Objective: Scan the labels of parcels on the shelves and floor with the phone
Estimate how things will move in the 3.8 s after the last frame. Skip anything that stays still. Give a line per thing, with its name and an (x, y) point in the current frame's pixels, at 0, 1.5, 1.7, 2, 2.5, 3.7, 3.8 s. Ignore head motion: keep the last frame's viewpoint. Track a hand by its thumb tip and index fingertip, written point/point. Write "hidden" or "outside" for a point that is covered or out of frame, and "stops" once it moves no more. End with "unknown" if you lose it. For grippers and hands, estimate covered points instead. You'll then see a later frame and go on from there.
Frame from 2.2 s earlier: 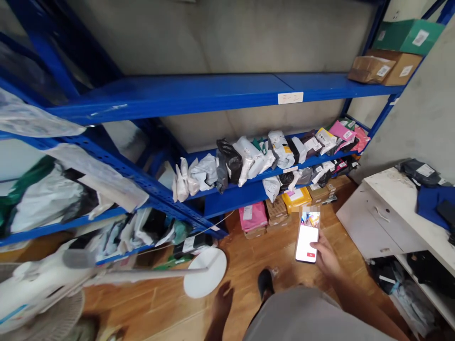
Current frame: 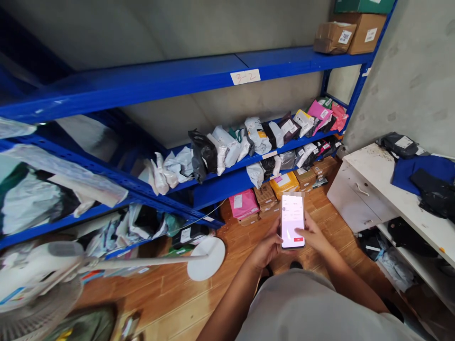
smartphone: (293, 221) (287, 175) (280, 174) (280, 173) (275, 182) (255, 175) (255, 175)
small black plastic parcel: (268, 166) hidden hidden (262, 172) (257, 170) (250, 165) (250, 165)
right hand: (293, 230)/(293, 212) (291, 180)/(283, 175) (285, 174)/(276, 172) (282, 171)/(278, 174) (279, 183)/(274, 182) (257, 173)/(252, 175) (256, 172)/(253, 172)

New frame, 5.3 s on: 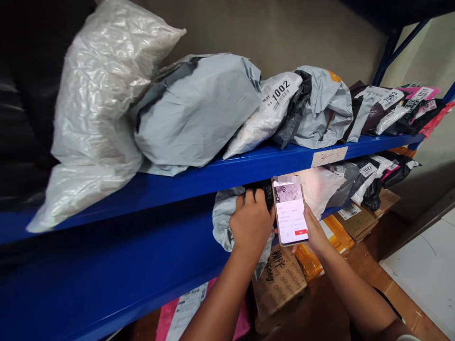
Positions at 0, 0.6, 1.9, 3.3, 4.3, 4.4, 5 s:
smartphone: (290, 209) (287, 212) (331, 247) (331, 241) (313, 254) (305, 251) (298, 251)
small black plastic parcel: (263, 193) (260, 193) (262, 196) (260, 194) (305, 201) stops
left hand: (270, 203)/(259, 198) (265, 205)/(258, 199) (270, 203)/(260, 202) (271, 199)/(272, 202) unknown
right hand: (301, 207)/(288, 200) (297, 210)/(286, 202) (331, 267)/(336, 226) (338, 268)/(338, 222) (328, 270)/(308, 223) (320, 264)/(301, 221) (311, 259)/(290, 225)

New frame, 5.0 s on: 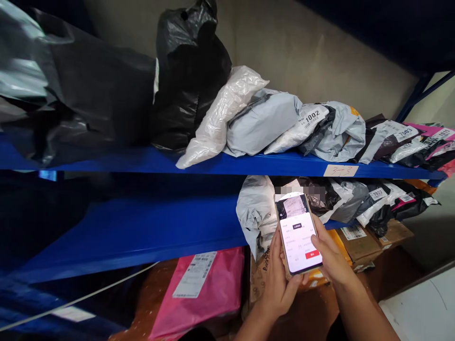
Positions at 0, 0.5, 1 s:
right hand: (307, 234)/(296, 214) (307, 236)/(296, 214) (310, 271)/(301, 218)

